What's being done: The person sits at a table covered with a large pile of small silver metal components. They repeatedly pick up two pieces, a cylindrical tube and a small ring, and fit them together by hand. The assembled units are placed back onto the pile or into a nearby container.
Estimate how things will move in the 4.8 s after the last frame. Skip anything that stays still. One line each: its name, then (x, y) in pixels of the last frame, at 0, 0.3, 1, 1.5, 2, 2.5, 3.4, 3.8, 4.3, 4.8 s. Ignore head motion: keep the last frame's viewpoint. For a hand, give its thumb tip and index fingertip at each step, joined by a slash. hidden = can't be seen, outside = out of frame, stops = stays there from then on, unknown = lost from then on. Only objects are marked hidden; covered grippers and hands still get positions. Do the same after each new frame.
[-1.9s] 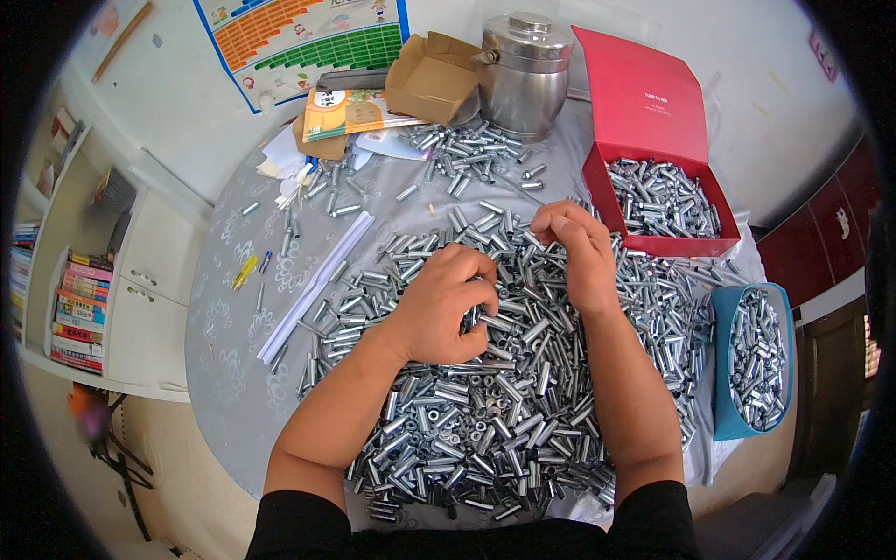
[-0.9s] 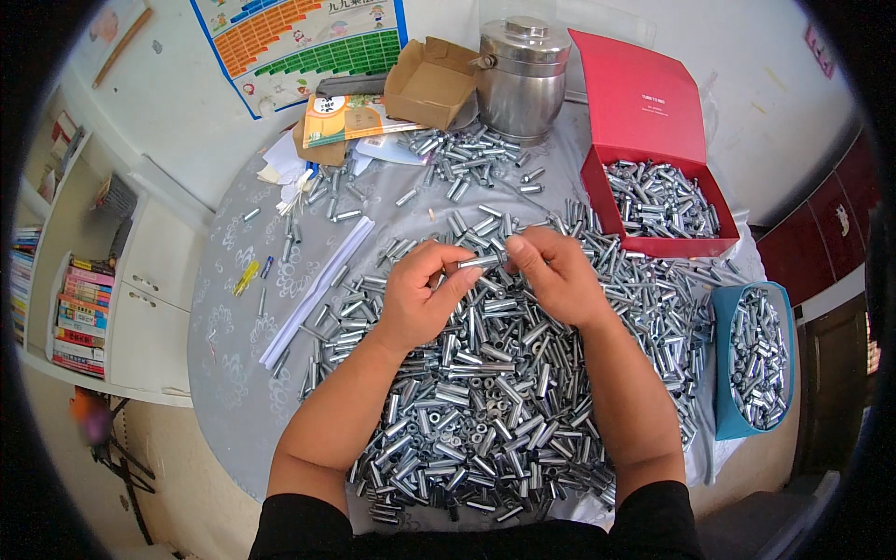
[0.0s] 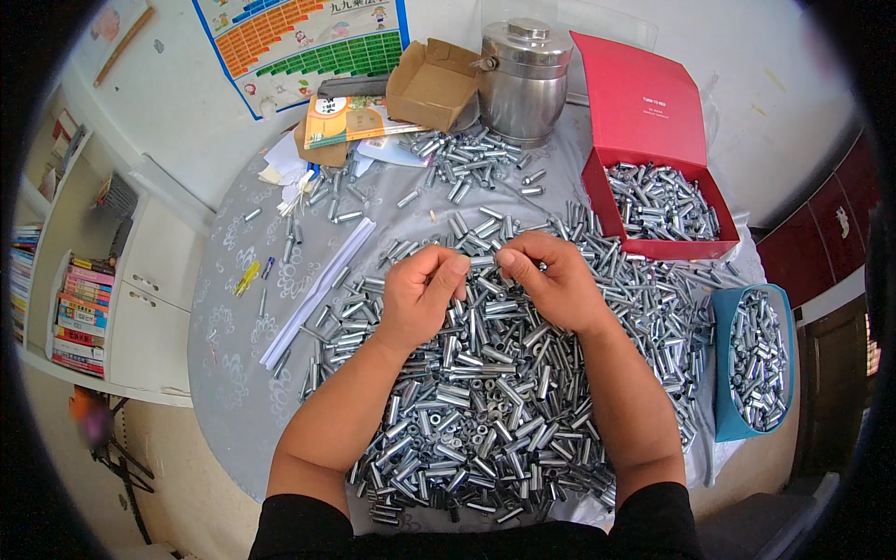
silver metal tube: hidden hidden hidden hidden hidden hidden hidden hidden (485, 225) (490, 304)
right hand: (499, 268)/(496, 249) (502, 267)/(497, 245) (498, 271)/(498, 251) (495, 275)/(495, 246) (502, 267)/(503, 259) (504, 275)/(503, 258) (529, 219)/(526, 220) (534, 210)/(531, 209) (538, 210)/(534, 208) (553, 239)/(546, 237)

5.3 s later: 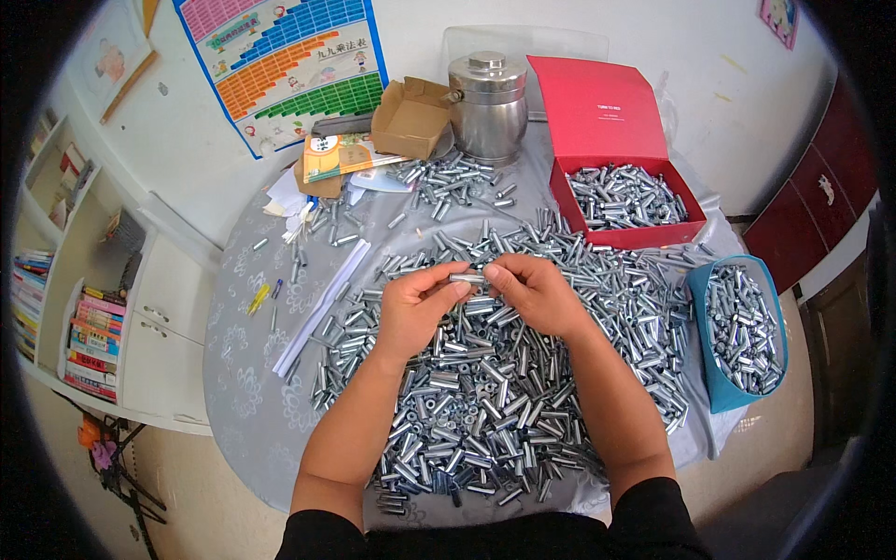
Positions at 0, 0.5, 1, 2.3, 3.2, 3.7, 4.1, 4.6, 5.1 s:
silver metal tube: (468, 277) (462, 279) (461, 279) (460, 283) (458, 279) (461, 283) (462, 283) (507, 271) hidden
left hand: (463, 289)/(464, 267) (447, 278)/(451, 295) (445, 279)/(448, 293) (442, 279)/(447, 294) (440, 278)/(445, 293) (443, 281)/(445, 298) (450, 288)/(455, 282) (429, 284)/(436, 288) (405, 262)/(418, 267)
right hand: (489, 271)/(491, 286) (479, 281)/(477, 267) (482, 279)/(478, 276) (477, 289)/(474, 270) (475, 291)/(476, 273) (477, 298)/(478, 281) (479, 292)/(479, 281) (514, 260)/(509, 259) (518, 239)/(510, 240)

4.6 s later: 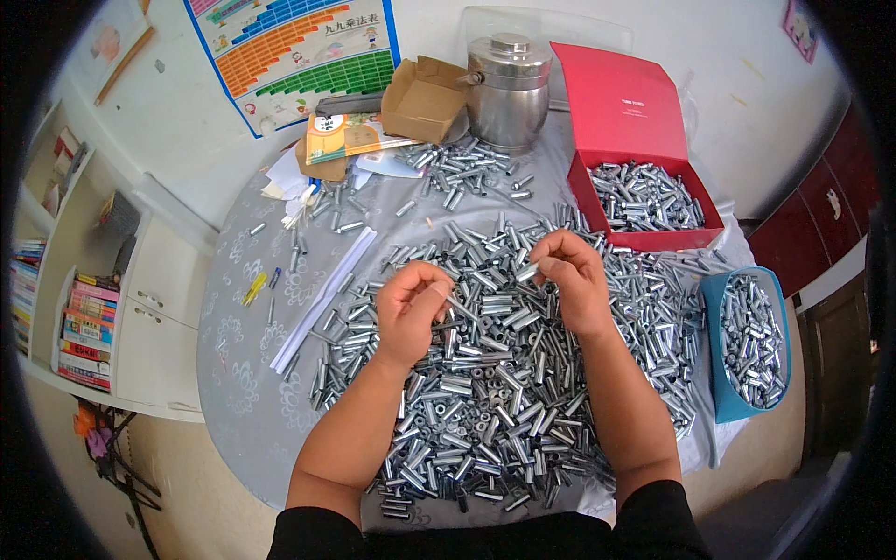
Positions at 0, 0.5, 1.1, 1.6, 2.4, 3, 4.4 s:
bunch of silver sleeve bolts: (468, 168) (468, 168) (468, 168) (468, 168) (464, 167) (467, 171) (464, 190)
left hand: (443, 282)/(451, 286) (418, 256)/(431, 262) (398, 222)/(410, 228) (424, 209)/(426, 210) (460, 206)/(441, 157) (462, 207)/(452, 168) (465, 211)/(456, 190)
right hand: (537, 260)/(530, 258) (539, 236)/(529, 236) (540, 229)/(531, 226) (541, 212)/(534, 210) (475, 197)/(485, 144) (474, 195)/(472, 155) (476, 206)/(478, 190)

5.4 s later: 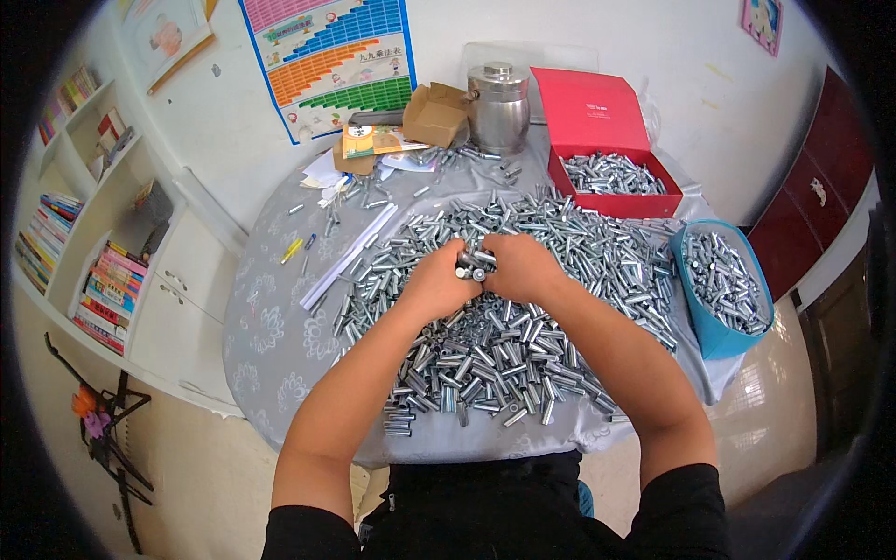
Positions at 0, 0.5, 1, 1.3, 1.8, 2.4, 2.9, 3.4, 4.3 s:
silver metal tube: hidden hidden hidden (460, 249) (483, 206) (475, 219) stops
left hand: (480, 289)/(466, 266) (471, 291)/(472, 269) (450, 261)/(455, 247) (458, 258)/(465, 246) (477, 209)/(478, 199) (466, 228)/(466, 221) stops
right hand: (491, 280)/(492, 257) (510, 283)/(497, 254) (520, 239)/(513, 235) (500, 227)/(495, 226) (499, 201)/(495, 220) (489, 209)/(492, 228) (488, 225)/(484, 222) stops

